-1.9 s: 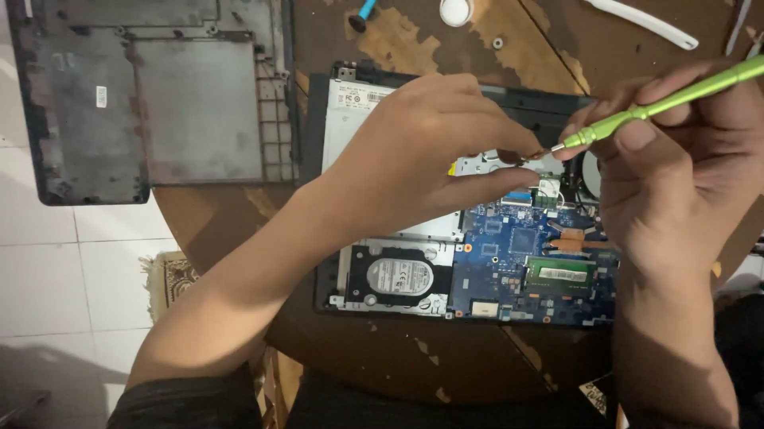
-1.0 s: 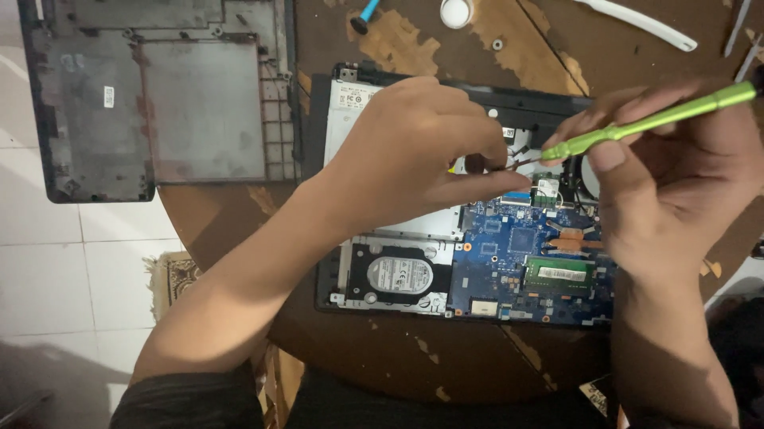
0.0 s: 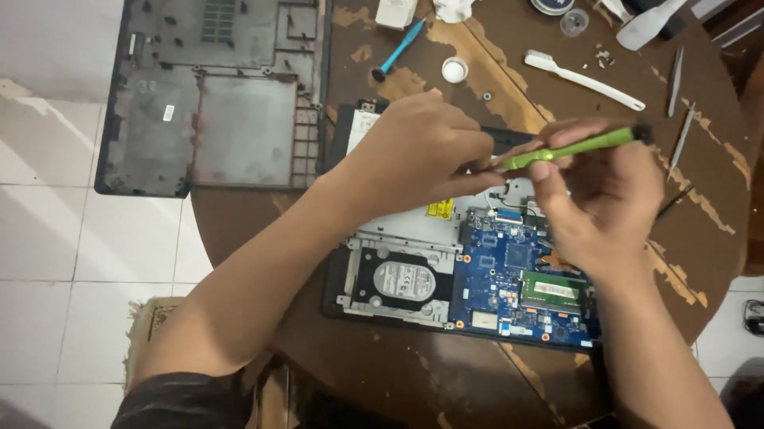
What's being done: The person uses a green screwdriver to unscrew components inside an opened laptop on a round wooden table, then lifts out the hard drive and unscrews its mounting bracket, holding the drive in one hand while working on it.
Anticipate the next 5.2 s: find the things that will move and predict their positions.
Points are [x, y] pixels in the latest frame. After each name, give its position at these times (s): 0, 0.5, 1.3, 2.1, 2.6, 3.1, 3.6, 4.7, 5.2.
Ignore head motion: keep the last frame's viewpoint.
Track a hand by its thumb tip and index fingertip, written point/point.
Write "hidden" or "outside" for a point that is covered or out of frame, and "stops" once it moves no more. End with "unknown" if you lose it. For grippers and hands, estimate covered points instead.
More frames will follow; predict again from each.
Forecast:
green screwdriver: [573, 149] [587, 160] [581, 151] [607, 173] [521, 244] [511, 238] [509, 239] [506, 256] [518, 259]
left hand: [503, 183]/[462, 173] [504, 185]/[460, 177] [506, 182]/[466, 173] [489, 202]/[481, 206] [469, 262]/[459, 253] [447, 259]/[444, 255] [446, 256]/[439, 259] [416, 323]/[409, 251] [419, 323]/[400, 255]
right hand: [539, 159]/[554, 146] [549, 168]/[567, 158] [541, 169]/[556, 151] [551, 192]/[614, 158] [496, 269]/[564, 235] [487, 261]/[552, 228] [488, 262]/[549, 229] [478, 249]/[490, 223] [551, 250]/[502, 246]

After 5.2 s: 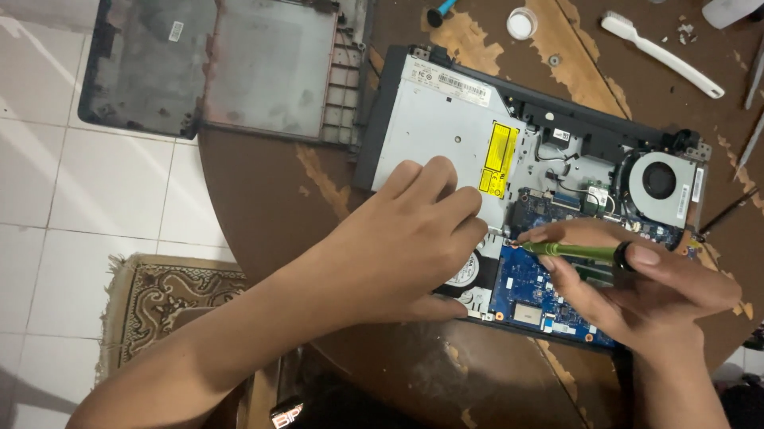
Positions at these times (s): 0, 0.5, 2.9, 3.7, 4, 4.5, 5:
left hand: [464, 314]/[452, 234] [462, 314]/[457, 237] [461, 313]/[464, 235] [464, 313]/[470, 233] [464, 312]/[467, 237] [463, 314]/[479, 231] [463, 316]/[477, 232]
right hand: [614, 244]/[561, 235] [618, 268]/[572, 245] [538, 269]/[554, 278] [539, 265]/[584, 261] [536, 254]/[573, 236] [552, 257]/[563, 239] [538, 254]/[572, 235]

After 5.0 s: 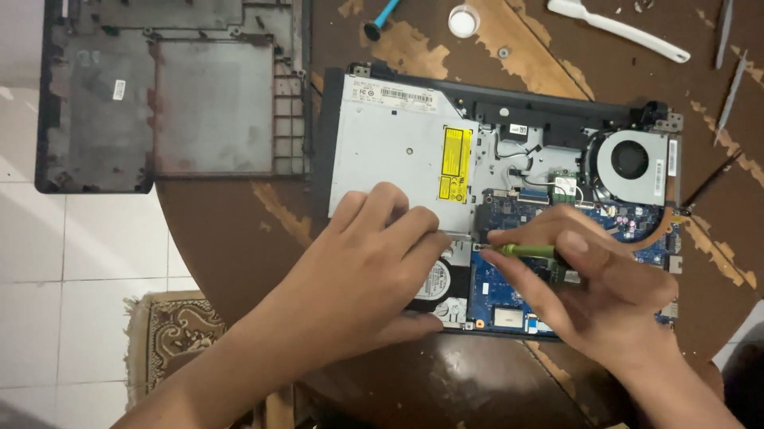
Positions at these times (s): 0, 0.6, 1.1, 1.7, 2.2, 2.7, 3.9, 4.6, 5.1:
green screwdriver: [530, 251] [709, 150] [711, 149] [716, 144] [696, 147] [522, 146] [466, 127] [396, 94] [370, 69]
silver optical drive with yellow label: [401, 154] [401, 154] [401, 154] [401, 154] [401, 154] [401, 154] [389, 162] [369, 165] [366, 163]
left hand: [434, 327]/[432, 243] [419, 244]/[422, 154] [419, 235]/[428, 133] [420, 239]/[429, 144] [384, 237]/[377, 127] [312, 188]/[325, 109] [249, 174]/[285, 147] [288, 200]/[283, 141] [290, 191]/[289, 153]
right hand: [494, 258]/[521, 236] [653, 148]/[658, 155] [645, 147]/[648, 150] [639, 150]/[647, 152] [634, 152]/[647, 153] [538, 195]/[501, 178] [421, 245]/[437, 148] [360, 254]/[367, 99] [345, 242]/[345, 72]

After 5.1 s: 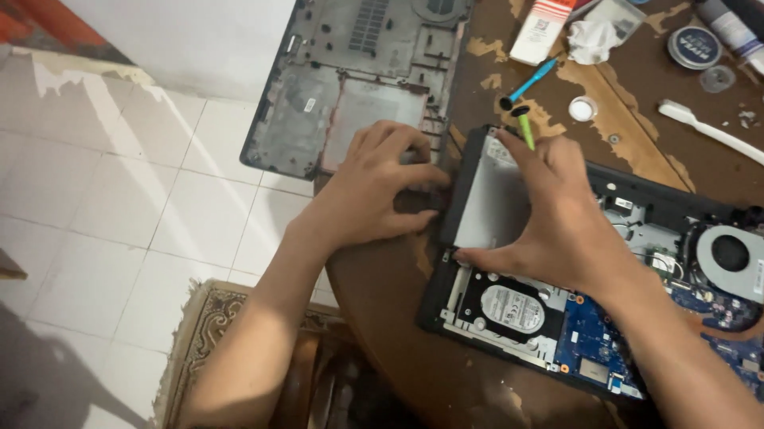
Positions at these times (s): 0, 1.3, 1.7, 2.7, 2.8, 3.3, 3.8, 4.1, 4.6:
green screwdriver: [526, 133] [594, 179] [632, 204] [714, 294] [724, 300] [713, 306] [709, 305] stops
silver optical drive with yellow label: [495, 203] [513, 210] [502, 204] [530, 211] [531, 210] [526, 214] [523, 214] [523, 217] [548, 209]
left hand: [431, 212]/[441, 182] [456, 225]/[466, 172] [455, 220]/[458, 176] [507, 241]/[464, 187] [507, 239]/[462, 194] [507, 237]/[455, 198] [504, 241]/[455, 201] [505, 242]/[455, 205] [533, 261]/[525, 175]
right hand: [464, 263]/[502, 131] [531, 290]/[565, 182] [571, 286]/[598, 207] [666, 332]/[672, 284] [673, 330]/[679, 286] [665, 332]/[664, 288] [667, 327]/[667, 289] [670, 329]/[670, 286] [665, 345]/[666, 295]

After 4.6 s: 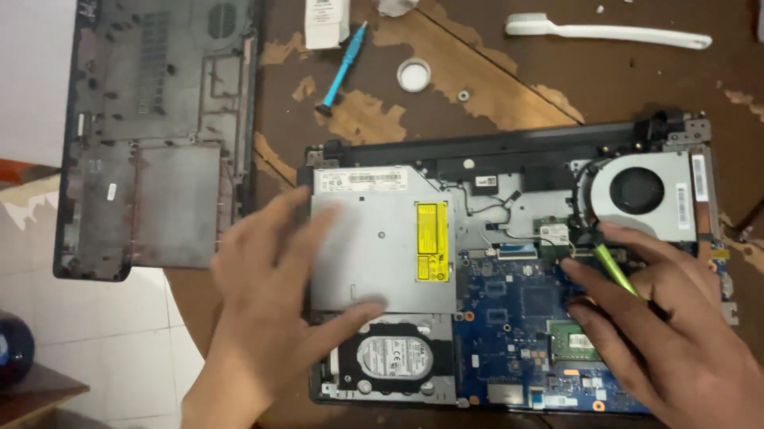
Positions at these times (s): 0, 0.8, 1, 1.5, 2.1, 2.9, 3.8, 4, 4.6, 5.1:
green screwdriver: [615, 272] [609, 272] [608, 275] [608, 272] [607, 269] [555, 214] [499, 211] [500, 211] [510, 207] hidden
silver optical drive with yellow label: [376, 240] [393, 246] [397, 250] [395, 246] [378, 243] [377, 238] [384, 236] [384, 236] [383, 236] [368, 243]
left hand: [377, 308]/[332, 213] [420, 311]/[418, 197] [430, 312]/[429, 193] [445, 314]/[456, 218] [324, 266]/[297, 233] [298, 268]/[282, 228] [301, 267]/[286, 229] [301, 268]/[285, 230] [300, 270]/[287, 232] [245, 287]/[251, 239]
right hand: [585, 330]/[568, 271] [590, 330]/[574, 277] [584, 331]/[571, 275] [585, 330]/[570, 277] [579, 321]/[566, 267] [536, 274]/[512, 226] [483, 256]/[464, 227] [481, 256]/[462, 226] [491, 255]/[474, 223] [664, 208]/[647, 157]

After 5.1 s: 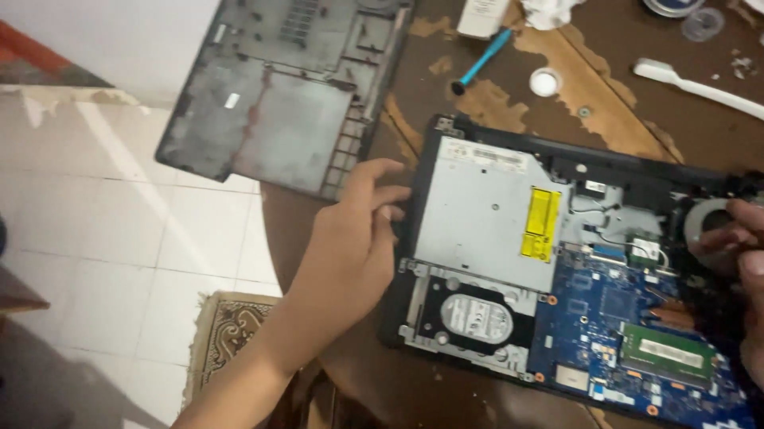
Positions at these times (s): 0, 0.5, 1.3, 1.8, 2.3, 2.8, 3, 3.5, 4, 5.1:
green screwdriver: hidden hidden outside outside outside outside outside [533, 301] [476, 311] [445, 332]
left hand: [387, 211]/[401, 172] [387, 225]/[405, 176] [496, 158]/[511, 142] [560, 133]/[619, 165] [614, 144]/[616, 167] [600, 139]/[598, 138] [572, 209]/[561, 209] [429, 338]/[413, 314] [400, 343]/[389, 316] [384, 349]/[382, 305]
right hand: [750, 251]/[735, 209] [727, 249]/[717, 215] outside outside outside outside outside/[748, 233] [495, 308]/[586, 315] [450, 320]/[501, 326] [453, 337]/[405, 337]

